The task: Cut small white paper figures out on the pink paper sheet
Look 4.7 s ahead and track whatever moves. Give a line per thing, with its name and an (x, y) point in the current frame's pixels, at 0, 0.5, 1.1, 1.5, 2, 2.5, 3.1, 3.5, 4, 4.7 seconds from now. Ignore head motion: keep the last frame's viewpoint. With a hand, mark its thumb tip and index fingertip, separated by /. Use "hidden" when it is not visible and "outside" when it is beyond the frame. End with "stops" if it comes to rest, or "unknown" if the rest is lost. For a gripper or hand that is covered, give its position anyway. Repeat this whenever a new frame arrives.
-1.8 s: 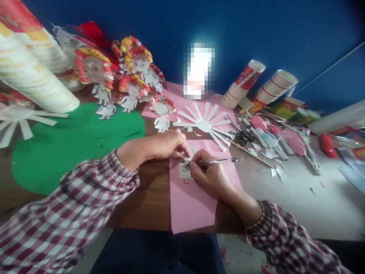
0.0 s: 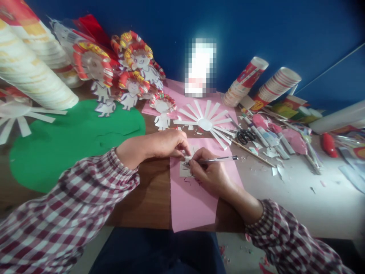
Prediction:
black and clear pen: (213, 161) (212, 161) (213, 161) (212, 161) (212, 162) (222, 156) (215, 158) stops
right hand: (190, 161)/(193, 165) (189, 161)/(193, 164) (189, 161)/(193, 164) (188, 162)/(192, 165) (188, 162)/(192, 164) (201, 152)/(204, 158) (196, 155)/(197, 160) stops

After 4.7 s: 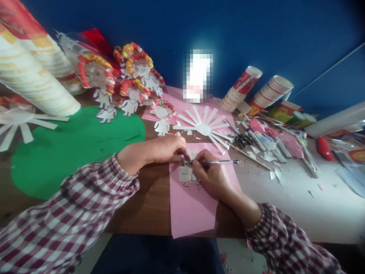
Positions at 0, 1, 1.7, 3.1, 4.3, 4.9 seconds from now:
right hand: (193, 162)/(196, 166) (193, 163)/(196, 167) (192, 165)/(195, 168) (191, 167)/(194, 170) (189, 171)/(192, 172) (195, 168)/(198, 169)

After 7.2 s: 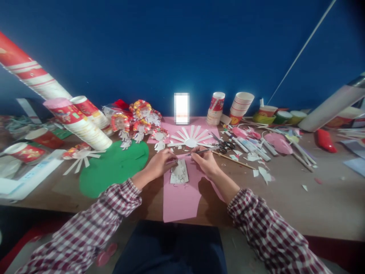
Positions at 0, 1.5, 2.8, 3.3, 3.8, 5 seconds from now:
black and clear pen: (197, 152) (200, 154) (191, 160) (189, 162) stops
white paper figure template: (179, 168) (156, 174) hidden hidden hidden hidden
left hand: (178, 163)/(178, 159) (162, 164)/(160, 162) (173, 168)/(176, 167) stops
right hand: (191, 153)/(193, 153) (188, 158)/(191, 159) (178, 167)/(181, 166) stops

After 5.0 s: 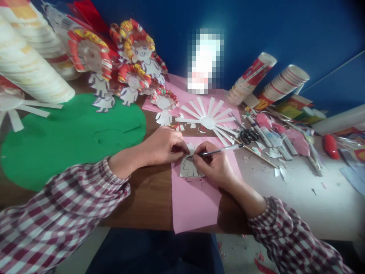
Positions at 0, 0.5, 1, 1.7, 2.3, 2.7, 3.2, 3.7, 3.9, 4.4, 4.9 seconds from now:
black and clear pen: (213, 152) (213, 152) (214, 152) (228, 149) (223, 148) stops
right hand: (193, 157)/(196, 157) (194, 157)/(196, 157) (194, 155)/(197, 156) (207, 152)/(209, 153) (207, 155)/(208, 155) (206, 153)/(206, 154) (206, 154)/(204, 154) (205, 152)/(206, 154) stops

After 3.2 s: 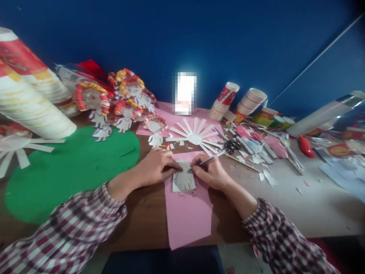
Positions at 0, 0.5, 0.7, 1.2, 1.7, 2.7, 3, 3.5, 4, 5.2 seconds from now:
left hand: (174, 169)/(182, 171) (172, 168)/(182, 170) (174, 167)/(182, 171) (180, 169)/(182, 169) (180, 169)/(181, 169) (180, 169)/(182, 169) (182, 169)/(181, 170) (181, 168)/(181, 169) (181, 169)/(182, 169) (181, 162)/(182, 164)

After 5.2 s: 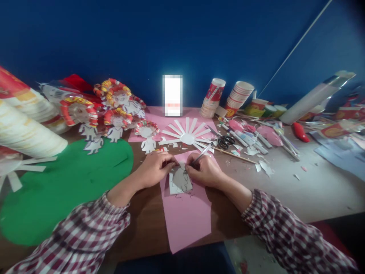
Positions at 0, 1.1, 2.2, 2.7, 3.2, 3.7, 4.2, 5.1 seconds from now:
left hand: (176, 164)/(177, 166) (176, 171)/(180, 172) stops

